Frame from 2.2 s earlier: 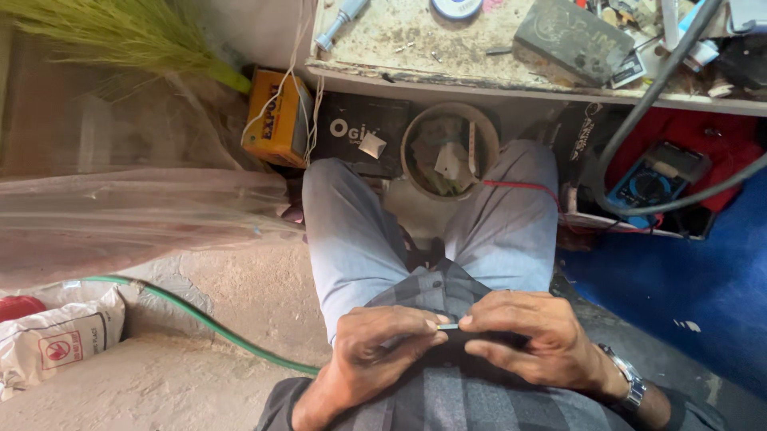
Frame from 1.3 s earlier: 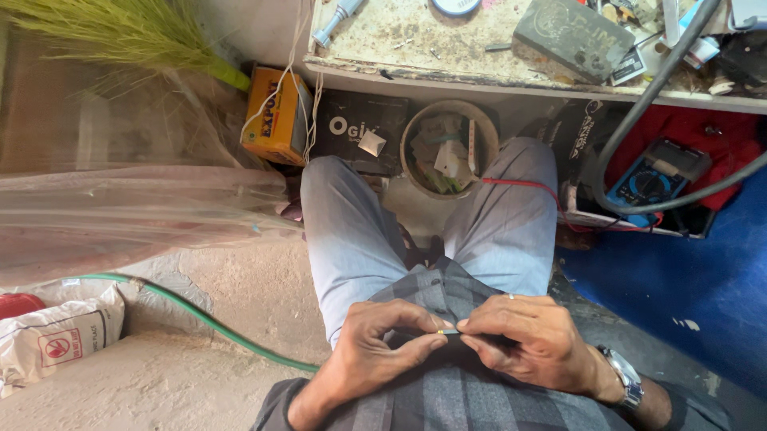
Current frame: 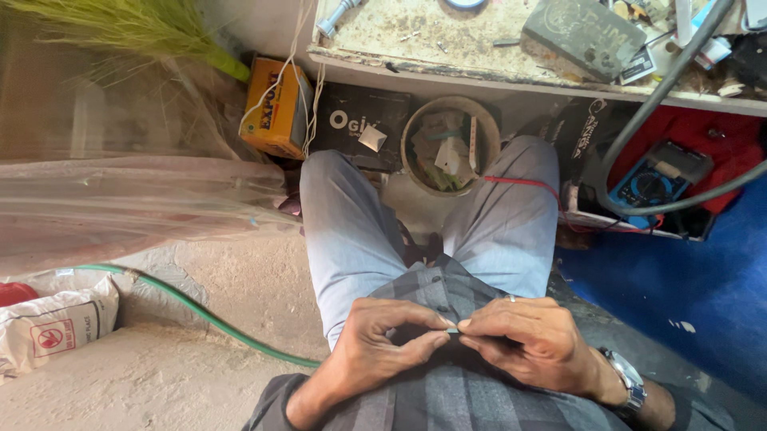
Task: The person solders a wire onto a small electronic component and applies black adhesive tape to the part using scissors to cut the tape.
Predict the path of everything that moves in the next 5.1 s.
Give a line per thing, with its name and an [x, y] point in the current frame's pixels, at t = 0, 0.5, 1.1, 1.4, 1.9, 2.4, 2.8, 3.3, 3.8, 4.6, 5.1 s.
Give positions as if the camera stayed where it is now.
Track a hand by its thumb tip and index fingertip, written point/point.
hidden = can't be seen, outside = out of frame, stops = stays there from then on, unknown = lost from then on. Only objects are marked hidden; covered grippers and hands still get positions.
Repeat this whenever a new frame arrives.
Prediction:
left hand: [442, 338]/[442, 324] [438, 336]/[436, 323] [443, 346]/[438, 324] [442, 342]/[440, 328] [445, 336]/[441, 322] [438, 337]/[438, 301] [434, 325]/[432, 301] [432, 327]/[424, 311] [432, 334]/[424, 318] [437, 338]/[436, 319] [439, 346]/[438, 326]
right hand: [470, 344]/[470, 326] [467, 353]/[473, 319] [469, 347]/[466, 326] [470, 347]/[466, 333] [467, 345]/[464, 325] [466, 337]/[466, 317] [466, 327]/[463, 304] [464, 328]/[461, 308] [465, 332]/[460, 314] [466, 336]/[467, 313] [470, 338]/[472, 317]

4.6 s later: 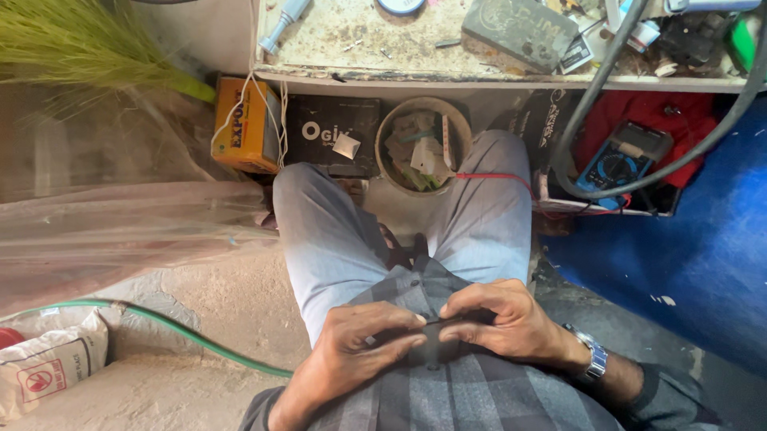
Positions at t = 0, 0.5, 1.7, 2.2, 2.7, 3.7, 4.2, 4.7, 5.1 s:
flat silver phone battery: [434, 335] [440, 334] [431, 325] [432, 310] [435, 311] [428, 324] [432, 334] [441, 334] [431, 316]
left hand: [419, 341]/[417, 322] [420, 349]/[418, 329] [422, 341]/[418, 318] [416, 321]/[415, 312] [421, 328]/[418, 320] [421, 333]/[417, 323] [427, 354]/[418, 328] [422, 345]/[416, 330] [412, 328]/[402, 304]
right hand: [449, 337]/[448, 314] [453, 338]/[454, 317] [445, 334]/[442, 324] [439, 317]/[443, 321] [442, 321]/[445, 325] [448, 336]/[442, 316] [458, 339]/[452, 326] [458, 331]/[451, 308] [451, 326]/[449, 289]

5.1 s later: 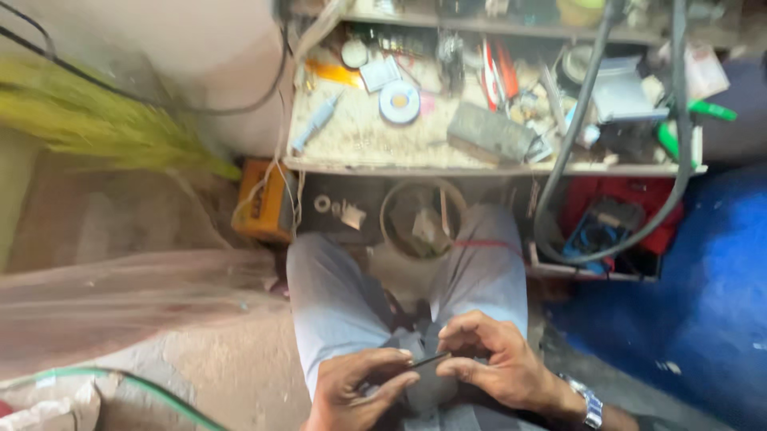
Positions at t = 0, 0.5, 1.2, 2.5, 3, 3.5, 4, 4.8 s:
flat silver phone battery: [428, 363] [377, 300] [367, 286] [375, 328] [394, 310] [375, 322] [355, 332] [363, 321]
small thin dark strip: [436, 144] [409, 187] [370, 248] [394, 269] [386, 285] hidden hidden [419, 128]
left hand: [410, 375]/[401, 351] [348, 298]/[336, 268] [351, 277]/[352, 254] [378, 295]/[377, 279] [398, 297]/[389, 284] [394, 305]/[384, 307] [358, 296]/[354, 289] [371, 288]/[368, 279]
right hand: [447, 374]/[444, 337] [440, 135]/[445, 129] [413, 266]/[404, 253] [415, 275]/[417, 265] [410, 293]/[403, 276] [401, 304]/[403, 287] [433, 138]/[430, 131] [384, 287]/[371, 274]

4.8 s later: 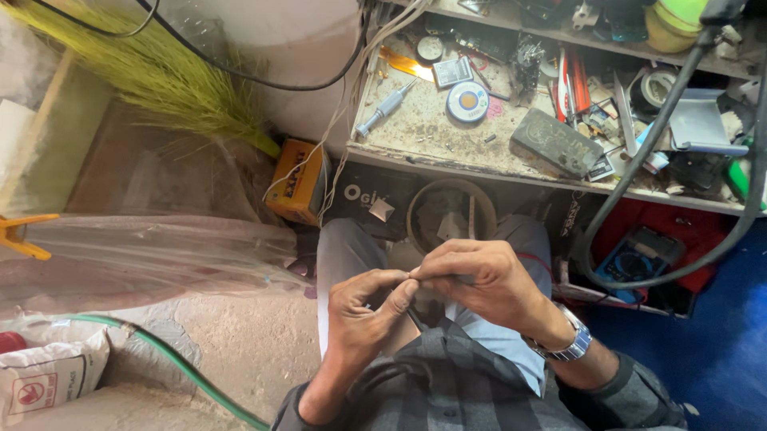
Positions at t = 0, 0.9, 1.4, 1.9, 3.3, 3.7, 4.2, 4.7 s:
flat silver phone battery: [403, 317] [408, 316] [413, 312] [417, 308] [421, 311] [431, 328] [460, 400] [463, 409]
left hand: [413, 287]/[410, 278] [403, 279]/[405, 279] [417, 284]/[405, 280] [422, 289]/[405, 283] [417, 293]/[402, 289] [433, 339]/[426, 312] [453, 400]/[449, 374] [454, 412]/[456, 388]
right hand: [427, 288]/[417, 273] [441, 302]/[439, 290] [448, 302]/[441, 293] [449, 302]/[443, 284] [442, 318]/[440, 294] [465, 332]/[456, 311] [484, 386]/[473, 370] [488, 405]/[479, 384]

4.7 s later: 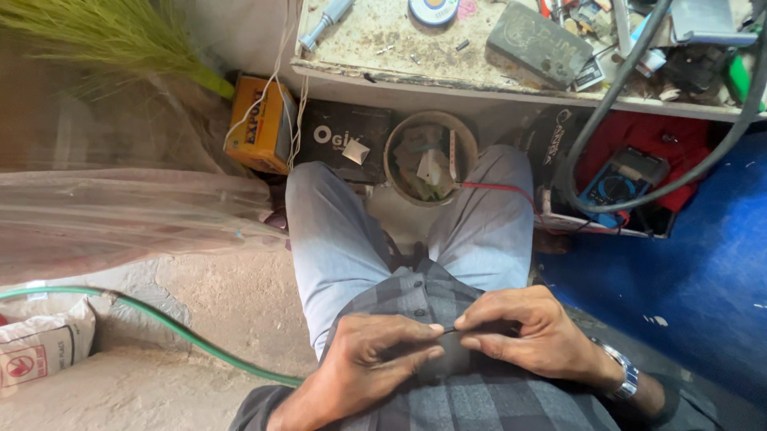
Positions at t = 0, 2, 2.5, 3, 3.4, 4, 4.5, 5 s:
flat silver phone battery: [445, 351] hidden hidden hidden [463, 177] [418, 50] [400, 67] [405, 66]

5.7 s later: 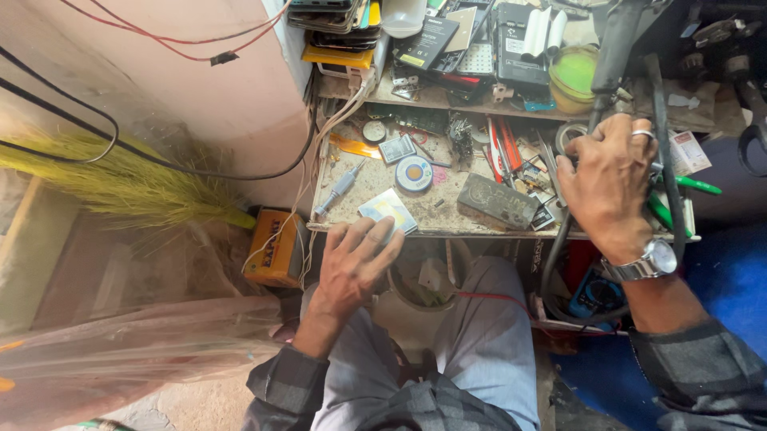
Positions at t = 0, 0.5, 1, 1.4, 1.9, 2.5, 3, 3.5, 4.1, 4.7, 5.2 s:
roll of black tape: [572, 138] [562, 130] [563, 111] [503, 231] [478, 314] [469, 333] [467, 347] [467, 347] [464, 347] [456, 351] [449, 352]
left hand: [385, 256]/[398, 231] [397, 249]/[398, 226] [410, 264]/[403, 254] [487, 265]/[474, 238] [437, 360]/[425, 358] [406, 366]/[396, 369] [454, 353]/[445, 336] [450, 350]/[445, 347] [445, 354]/[440, 338] [439, 354]/[428, 338] [434, 353]/[425, 349]
right hand: [558, 163]/[570, 157] [565, 151]/[578, 136] [569, 141]/[573, 120] [510, 248]/[507, 242] [482, 328]/[481, 322] [476, 342]/[472, 336] [466, 364]/[472, 319] [462, 370]/[474, 326] [461, 369]/[471, 321] [450, 369]/[461, 325] [446, 371]/[452, 348]

